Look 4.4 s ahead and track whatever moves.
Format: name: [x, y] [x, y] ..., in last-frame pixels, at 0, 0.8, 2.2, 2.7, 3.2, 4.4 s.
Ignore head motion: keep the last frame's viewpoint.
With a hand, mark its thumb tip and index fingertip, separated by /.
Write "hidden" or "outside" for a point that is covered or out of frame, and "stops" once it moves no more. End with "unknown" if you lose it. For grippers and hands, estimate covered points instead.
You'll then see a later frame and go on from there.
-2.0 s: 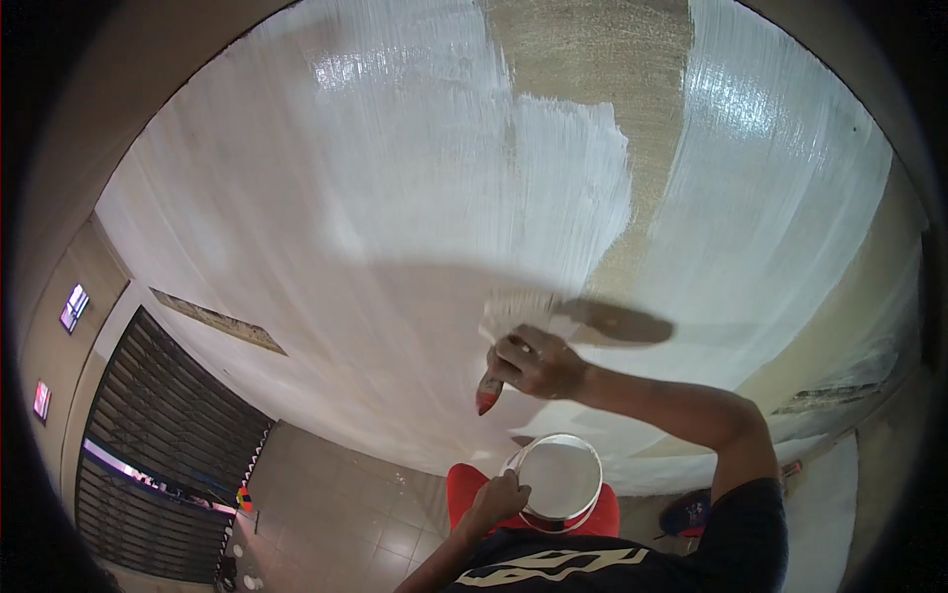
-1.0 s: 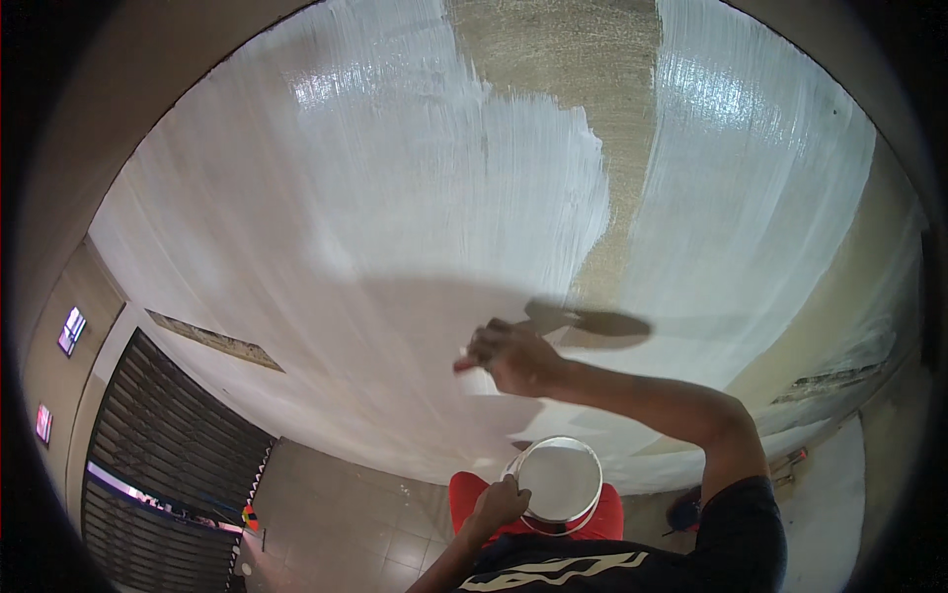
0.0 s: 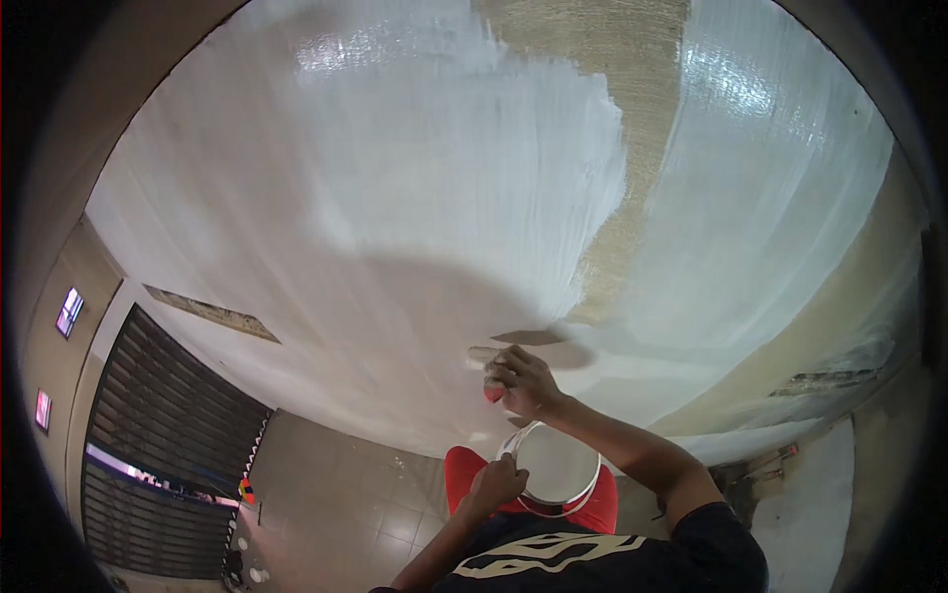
paintbrush with red-tipped handle: [493, 371] [568, 376] [640, 304] [620, 366] [686, 286] [585, 375]
right hand: [499, 385]/[492, 379] [565, 383]/[562, 384] [636, 312]/[647, 309] [614, 375]/[622, 379] [669, 288]/[686, 294] [579, 383]/[581, 380]

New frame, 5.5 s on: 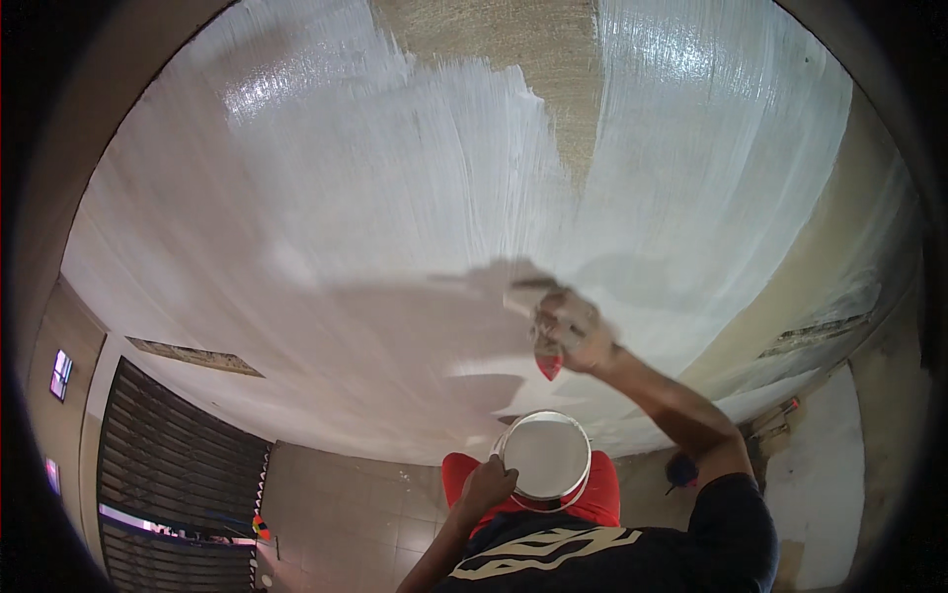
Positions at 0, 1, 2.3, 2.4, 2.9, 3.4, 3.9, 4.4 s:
paintbrush with red-tipped handle: [542, 319] [520, 212] [413, 168] [441, 293] [557, 351] [580, 451] [526, 455] [540, 452]
right hand: [540, 325]/[543, 321] [499, 233]/[505, 214] [423, 187]/[420, 196] [448, 309]/[448, 313] [564, 345]/[568, 340] [583, 449]/[585, 451] [517, 454]/[524, 450] [532, 454]/[540, 450]

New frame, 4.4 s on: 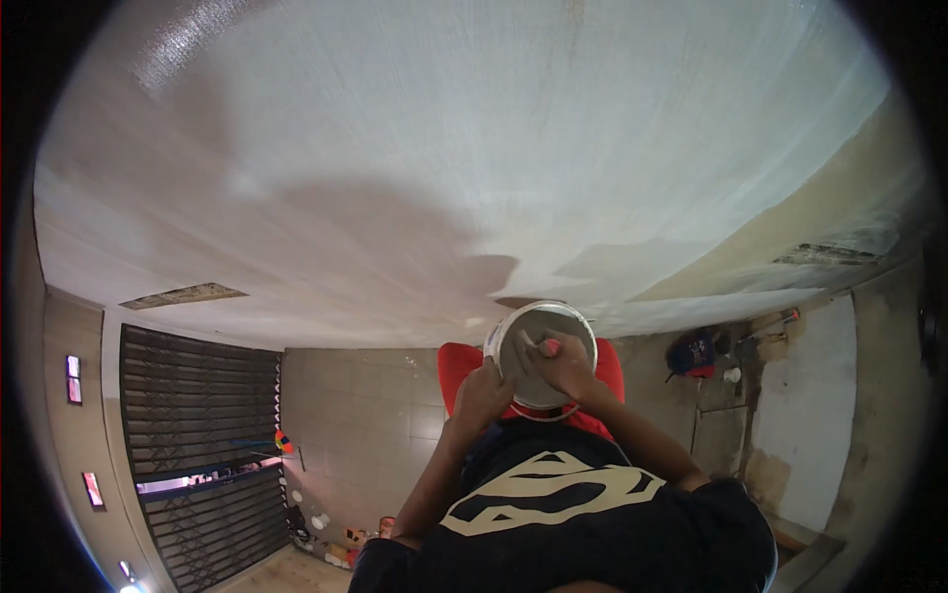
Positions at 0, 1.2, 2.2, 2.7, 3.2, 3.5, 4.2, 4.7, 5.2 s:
paintbrush with red-tipped handle: [539, 347] [516, 354] [597, 345] [600, 348] [599, 349] [606, 351] [610, 343] stops
right hand: [531, 349]/[540, 344] [510, 354]/[520, 350] [618, 330]/[602, 329] [616, 336]/[605, 337] [616, 345]/[607, 347] [621, 342]/[615, 350] [628, 328]/[622, 349] [628, 322]/[625, 345] [624, 317]/[622, 342]

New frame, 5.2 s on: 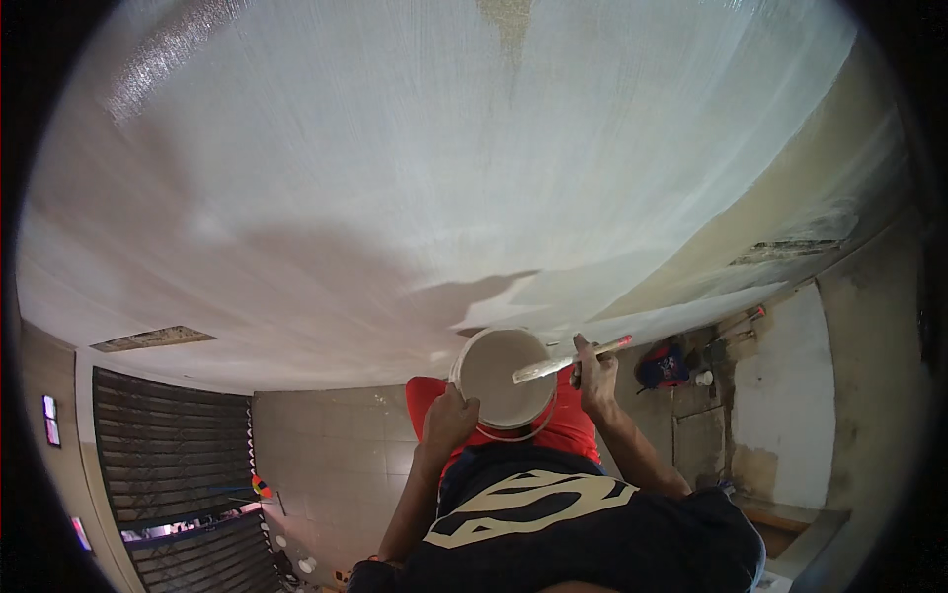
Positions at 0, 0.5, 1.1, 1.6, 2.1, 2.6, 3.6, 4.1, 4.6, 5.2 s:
paintbrush with red-tipped handle: [567, 360] [569, 357] [568, 351] [571, 343] [569, 344] [568, 345] [574, 302] outside hidden hidden
white paint bucket: [505, 380] [504, 379] [503, 379] [503, 378] [502, 379] [507, 378] [507, 376] [509, 370] [512, 366] [514, 362]
left hand: [473, 399]/[457, 400] [472, 399]/[455, 397] [471, 398]/[456, 396] [469, 399]/[454, 396] [470, 398]/[455, 396] [473, 396]/[455, 395] [478, 393]/[458, 393] [480, 389]/[465, 387] [482, 386]/[480, 387] [483, 391]/[480, 389]
right hand: [582, 337]/[583, 360] [585, 331]/[585, 355] [584, 324]/[584, 347] [591, 321]/[591, 345] [586, 318]/[587, 342] [582, 320]/[584, 344] [604, 295]/[598, 301] unknown

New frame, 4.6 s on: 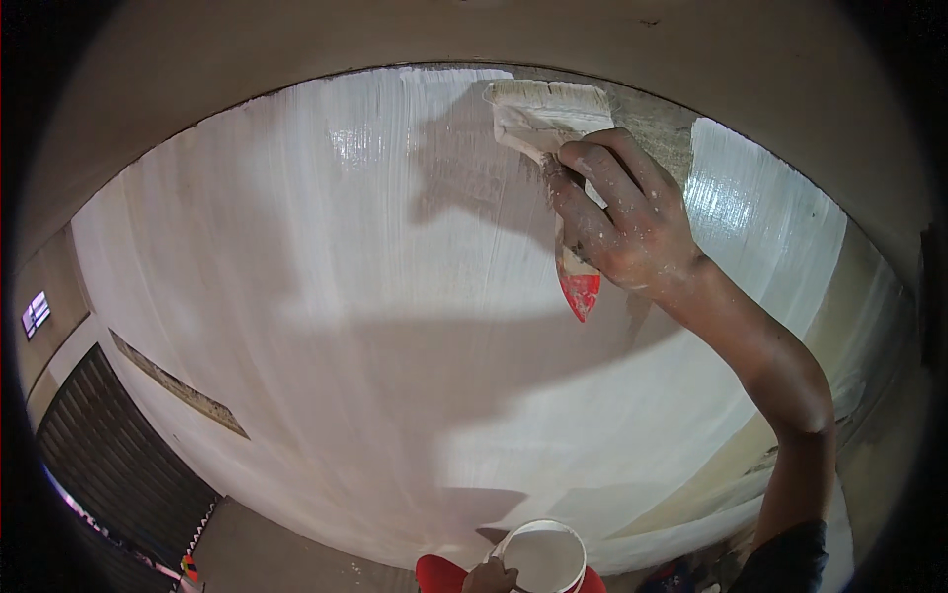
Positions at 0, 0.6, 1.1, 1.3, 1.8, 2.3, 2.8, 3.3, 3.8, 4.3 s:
paintbrush with red-tipped handle: [566, 181] [554, 163] [546, 154] [544, 151] [556, 186] [548, 157] [573, 184] [568, 185] [531, 254] [418, 160]
right hand: [567, 204]/[563, 188] [556, 178]/[554, 163] [552, 166]/[546, 151] [555, 163]/[548, 148] [558, 197]/[555, 190] [551, 168]/[542, 158] [572, 192]/[566, 170] [573, 213]/[564, 193] [546, 259]/[533, 235] [431, 169]/[426, 172]

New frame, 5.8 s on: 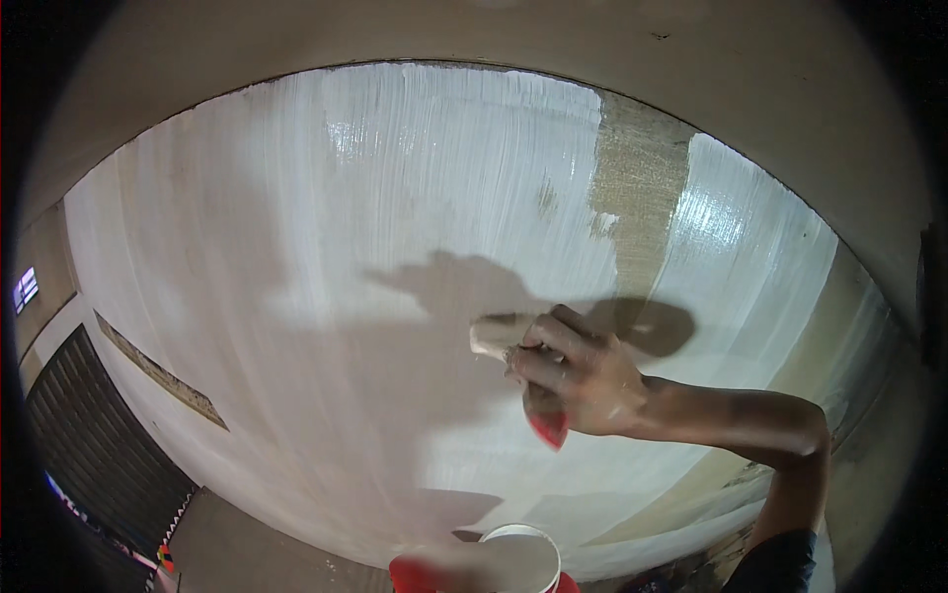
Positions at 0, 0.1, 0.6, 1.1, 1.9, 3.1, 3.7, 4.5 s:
paintbrush with red-tipped handle: [530, 371] [549, 342] [556, 334] [540, 369] [675, 225] [615, 409] [624, 418] [609, 434]
right hand: [542, 366]/[519, 349] [547, 365]/[522, 343] [553, 359]/[542, 335] [550, 394]/[536, 380] [661, 266]/[662, 232] [599, 437]/[602, 426] [631, 425]/[626, 412] [618, 440]/[611, 430]

